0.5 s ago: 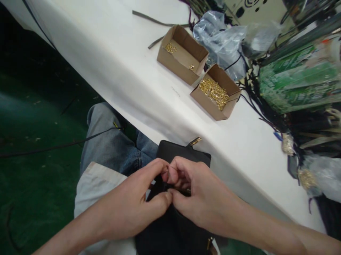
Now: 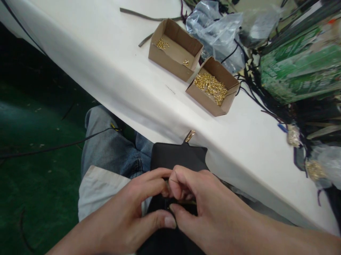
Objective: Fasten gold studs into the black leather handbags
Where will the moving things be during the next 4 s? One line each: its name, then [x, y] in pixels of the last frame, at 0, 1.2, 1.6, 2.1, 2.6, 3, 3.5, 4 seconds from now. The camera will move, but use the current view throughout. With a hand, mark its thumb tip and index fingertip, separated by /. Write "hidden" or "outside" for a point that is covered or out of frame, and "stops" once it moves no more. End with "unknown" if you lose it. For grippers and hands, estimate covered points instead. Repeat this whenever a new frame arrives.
black leather handbag: [173, 205] [164, 165] [154, 190] [149, 202] [147, 207] [148, 207] [146, 209] [131, 203]
left hand: [177, 220]/[181, 204] [153, 168]/[163, 146] [140, 193]/[146, 168] [149, 178]/[145, 184] [144, 177]/[137, 191] [149, 184]/[142, 190] [150, 184]/[143, 191] [151, 181]/[120, 126]
right hand: [175, 209]/[177, 201] [167, 205]/[172, 180] [160, 195]/[176, 174] [156, 178]/[161, 168] [158, 183]/[157, 185] [159, 184]/[160, 175] [164, 182]/[150, 188] [130, 147]/[137, 132]

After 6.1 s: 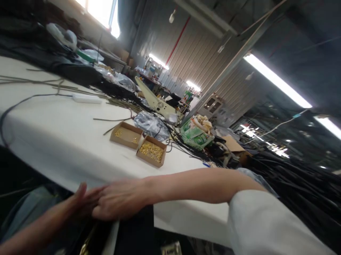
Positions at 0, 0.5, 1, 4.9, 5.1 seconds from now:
black leather handbag: [112, 234] outside outside [119, 227] outside
right hand: [109, 212]/[107, 218] [138, 250]/[134, 253] [129, 233]/[132, 239] [153, 216]/[153, 229] [156, 227]/[153, 232]

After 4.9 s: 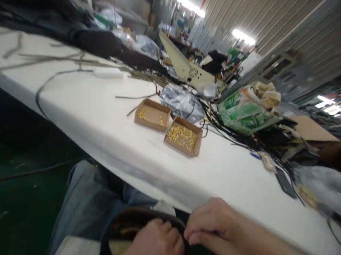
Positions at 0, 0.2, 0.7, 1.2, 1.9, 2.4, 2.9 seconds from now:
black leather handbag: [147, 237] outside outside outside outside outside outside
right hand: [192, 241]/[190, 254] outside [187, 235]/[185, 246] [189, 229]/[191, 240] [198, 238]/[200, 250] [196, 237]/[199, 251] [197, 238]/[204, 252]

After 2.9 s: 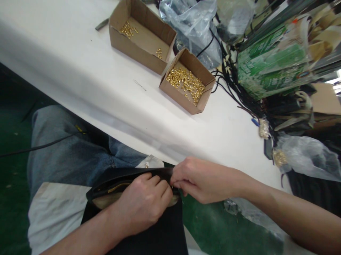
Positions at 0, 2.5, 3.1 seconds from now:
black leather handbag: [137, 225] [119, 238] [127, 232]
left hand: [171, 195]/[166, 200] [112, 197]/[124, 194] [78, 214]/[104, 194]
right hand: [182, 186]/[188, 197] [178, 195]/[177, 198] [176, 191]/[168, 196]

